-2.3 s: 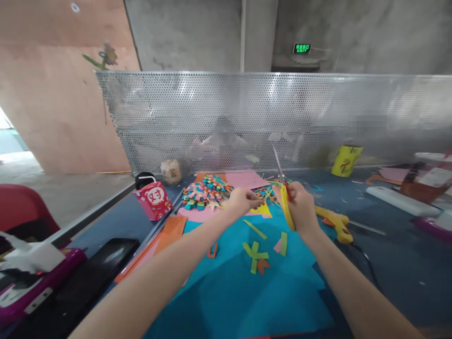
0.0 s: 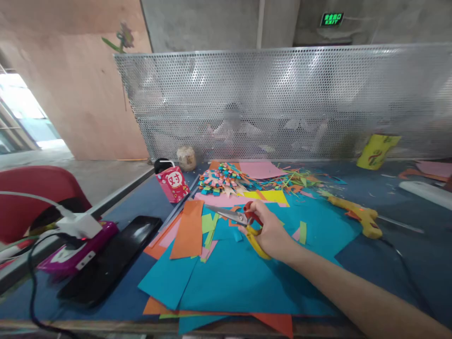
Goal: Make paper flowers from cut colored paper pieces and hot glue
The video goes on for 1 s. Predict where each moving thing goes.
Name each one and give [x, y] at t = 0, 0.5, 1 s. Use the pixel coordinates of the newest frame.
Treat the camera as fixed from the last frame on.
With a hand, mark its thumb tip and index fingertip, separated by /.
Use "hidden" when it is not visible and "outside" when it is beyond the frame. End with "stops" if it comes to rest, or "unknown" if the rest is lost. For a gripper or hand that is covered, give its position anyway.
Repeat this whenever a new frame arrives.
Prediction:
scissors with yellow and red handles: [245, 222] [271, 219] [271, 207]
small orange paper cutout: [237, 223] [247, 214] [244, 214]
right hand: [242, 232]/[248, 218] [249, 220]/[266, 211] [252, 213]/[267, 207]

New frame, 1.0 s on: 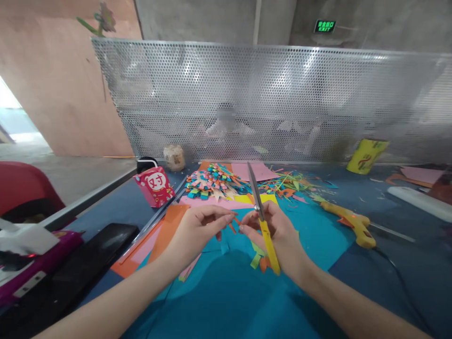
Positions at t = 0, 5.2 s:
small orange paper cutout: [232, 224] [217, 203]
left hand: [234, 217]/[236, 218] [202, 202]/[197, 209]

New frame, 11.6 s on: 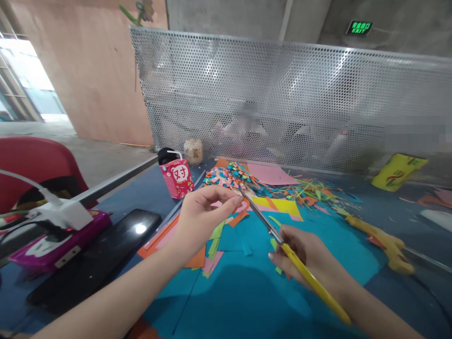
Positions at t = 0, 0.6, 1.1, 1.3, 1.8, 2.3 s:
scissors with yellow and red handles: [282, 243] [290, 228] [293, 227] [299, 223] [300, 226] hidden
small orange paper cutout: [241, 208] [262, 248] [264, 242] [267, 237] [268, 240] [271, 238]
left hand: [240, 197]/[238, 201] [264, 241]/[261, 242] [271, 251]/[265, 242] [271, 249]/[262, 250] [265, 243]/[263, 249] [265, 239]/[266, 243]
right hand: [267, 253]/[284, 255] [265, 245]/[274, 235] [267, 244]/[276, 230] [269, 241]/[280, 226] [273, 242]/[279, 226] unknown

